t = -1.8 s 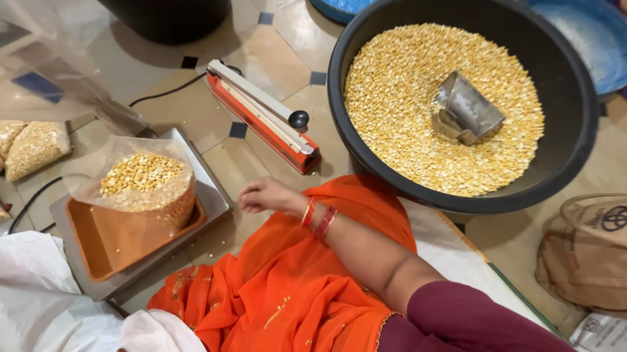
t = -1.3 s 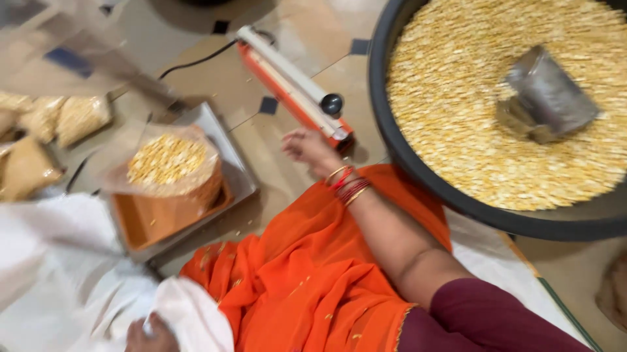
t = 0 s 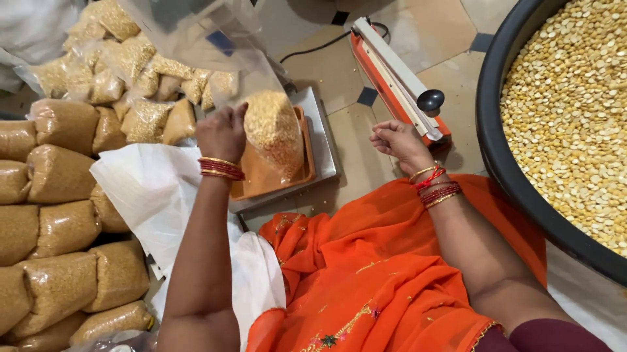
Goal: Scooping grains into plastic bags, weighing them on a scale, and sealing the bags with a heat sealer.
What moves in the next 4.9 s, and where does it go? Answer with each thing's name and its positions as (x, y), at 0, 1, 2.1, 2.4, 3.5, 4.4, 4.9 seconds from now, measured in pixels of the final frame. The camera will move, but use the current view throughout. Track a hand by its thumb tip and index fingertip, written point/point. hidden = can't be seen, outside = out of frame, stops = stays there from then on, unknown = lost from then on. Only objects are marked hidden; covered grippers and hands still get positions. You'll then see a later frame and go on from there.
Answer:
clear plastic bag of yellow grains: (271, 129) (373, 164) (368, 158) (368, 161) (356, 173) (366, 158) (374, 154)
left hand: (245, 103)/(233, 124) (334, 156)/(321, 167) (311, 158)/(311, 158) (309, 154)/(310, 156) (319, 150)/(324, 152) (339, 143)/(326, 132) (392, 205)/(393, 193)
right hand: (379, 129)/(375, 129) (386, 117)/(377, 125) (385, 125)/(390, 133) (391, 120)/(390, 131) (346, 147)/(358, 116) (374, 140)/(384, 135) (394, 130)/(406, 130)

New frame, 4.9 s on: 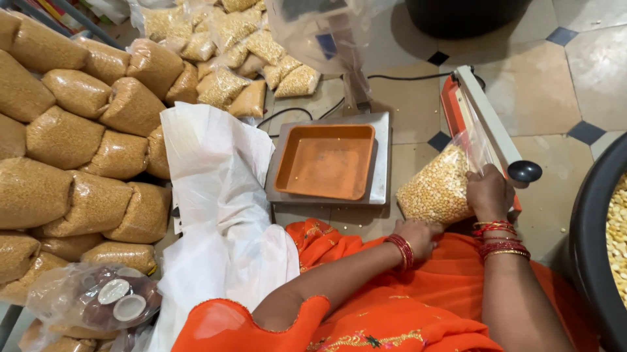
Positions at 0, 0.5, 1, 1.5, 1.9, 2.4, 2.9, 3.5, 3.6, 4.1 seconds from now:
clear plastic bag of yellow grains: (438, 188) (438, 188) (442, 174) (436, 166) stops
orange heat sealer with grey lever: (482, 132) (482, 132) (482, 132) (482, 132) (465, 124) (464, 122) (463, 123) (464, 125) (464, 127) (473, 126)
left hand: (437, 244)/(442, 232) (421, 242)/(429, 234) (420, 228)/(426, 214) (333, 240)/(333, 224) (259, 277)/(245, 260) (257, 275)/(245, 259) (257, 274)/(244, 257) stops
right hand: (468, 172)/(480, 177) (474, 173)/(491, 177) (493, 165)/(515, 177) (534, 159)/(543, 170) (502, 149)/(505, 142) (503, 151)/(508, 154) (495, 147)/(517, 153) (500, 148)/(518, 156) (500, 146)/(515, 156) (552, 140)/(529, 139)

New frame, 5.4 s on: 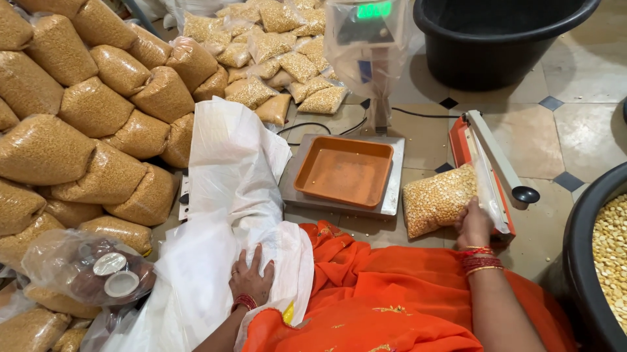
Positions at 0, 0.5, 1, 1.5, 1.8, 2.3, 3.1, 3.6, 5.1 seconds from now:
clear plastic bag of yellow grains: (443, 199) (444, 198) (435, 201) (400, 274) (396, 266) (396, 262) hidden hidden hidden
left hand: (273, 265)/(260, 245) (272, 265)/(259, 246) (273, 263)/(260, 244) (376, 298)/(390, 255) (374, 264)/(383, 253) (386, 262)/(384, 243) (274, 265)/(258, 246) (279, 267)/(262, 251) (278, 246)/(270, 246)
right hand: (471, 198)/(462, 209) (478, 207)/(468, 212) (442, 193)/(440, 208) (467, 230)/(434, 224) (446, 267)/(418, 255) (430, 272)/(421, 243) (399, 113)/(384, 99) unknown

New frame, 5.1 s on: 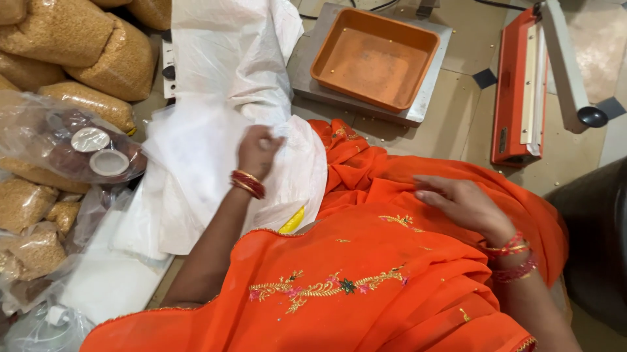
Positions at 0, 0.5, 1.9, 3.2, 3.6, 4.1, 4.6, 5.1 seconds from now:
clear plastic bag: hidden (397, 182) (445, 177) (430, 180) (434, 167) (457, 189) (432, 184) (431, 181)
left hand: (284, 142)/(273, 140) (445, 263)/(453, 249) (402, 157)/(395, 133) (409, 210)/(386, 207) (428, 208)/(395, 206) (442, 244)/(414, 233) (397, 164)/(391, 163) (380, 177)/(395, 158)
right hand: (423, 195)/(422, 177) (440, 142)/(437, 129) (486, 108)/(480, 131) (500, 136)/(505, 125) (451, 203)/(463, 163) (490, 179)/(524, 141) (504, 186)/(505, 186) (497, 198)/(498, 192)

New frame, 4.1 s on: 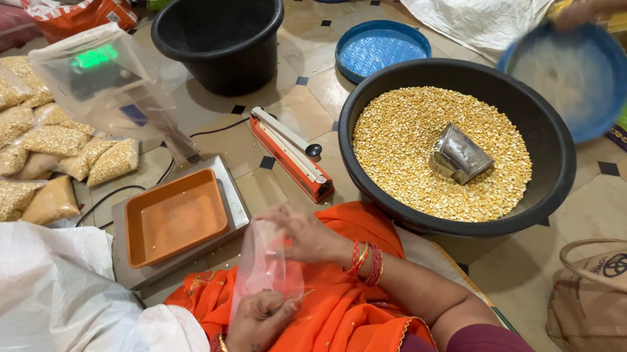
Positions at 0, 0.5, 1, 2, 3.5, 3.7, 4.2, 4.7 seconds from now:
clear plastic bag: (265, 266) (254, 276) (259, 270) (274, 256) (282, 258) (280, 257) (284, 255) (279, 235)
steel scooping mug: (461, 154) (461, 154) (461, 154) (461, 154) (409, 155) (403, 156) (408, 122) (300, 205)
left hand: (297, 307)/(276, 319) (227, 282)/(223, 285) (235, 297)/(231, 274) (274, 286)/(269, 236) (262, 287)/(267, 242) (261, 287)/(265, 242) (265, 275)/(266, 232) (255, 254)/(253, 216)
right hand: (270, 245)/(264, 211) (283, 240)/(284, 239) (292, 248)/(291, 243) (290, 293)/(277, 280) (404, 149)/(407, 151) (388, 145)/(392, 148) (446, 100)/(448, 106) (360, 169)/(359, 164)

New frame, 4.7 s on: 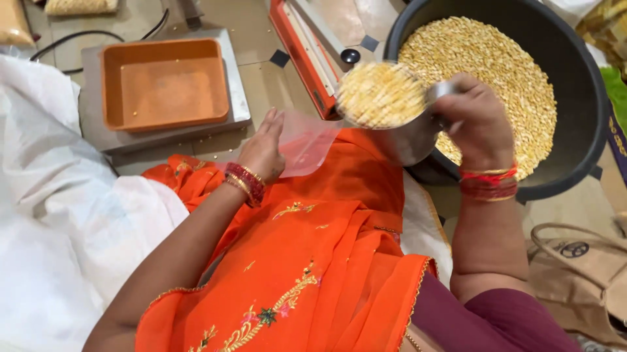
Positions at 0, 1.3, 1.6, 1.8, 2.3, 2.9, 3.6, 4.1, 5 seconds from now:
clear plastic bag: (299, 144) (222, 74) (214, 50) (218, 48) (212, 44) (194, 65) (214, 74) (226, 71) (231, 63)
steel scooping mug: (390, 112) (478, 131) (474, 110) (484, 102) (474, 29) outside (498, 138) (510, 95) (521, 91)
left hand: (271, 154)/(279, 113) outside (189, 2)/outside (220, 59)/(164, 19) (224, 59)/(167, 26) (227, 68)/(166, 31) (170, 176)/(135, 148) (218, 70)/(209, 27) (223, 43)/(226, 30)
right hand: (444, 99)/(445, 93) (465, 114)/(465, 118) (487, 91)/(489, 98) (515, 91)/(518, 93) (556, 47)/(552, 40) (236, 51)/(242, 52) (492, 120)/(498, 118) (549, 84)/(554, 93) (561, 84)/(569, 94)

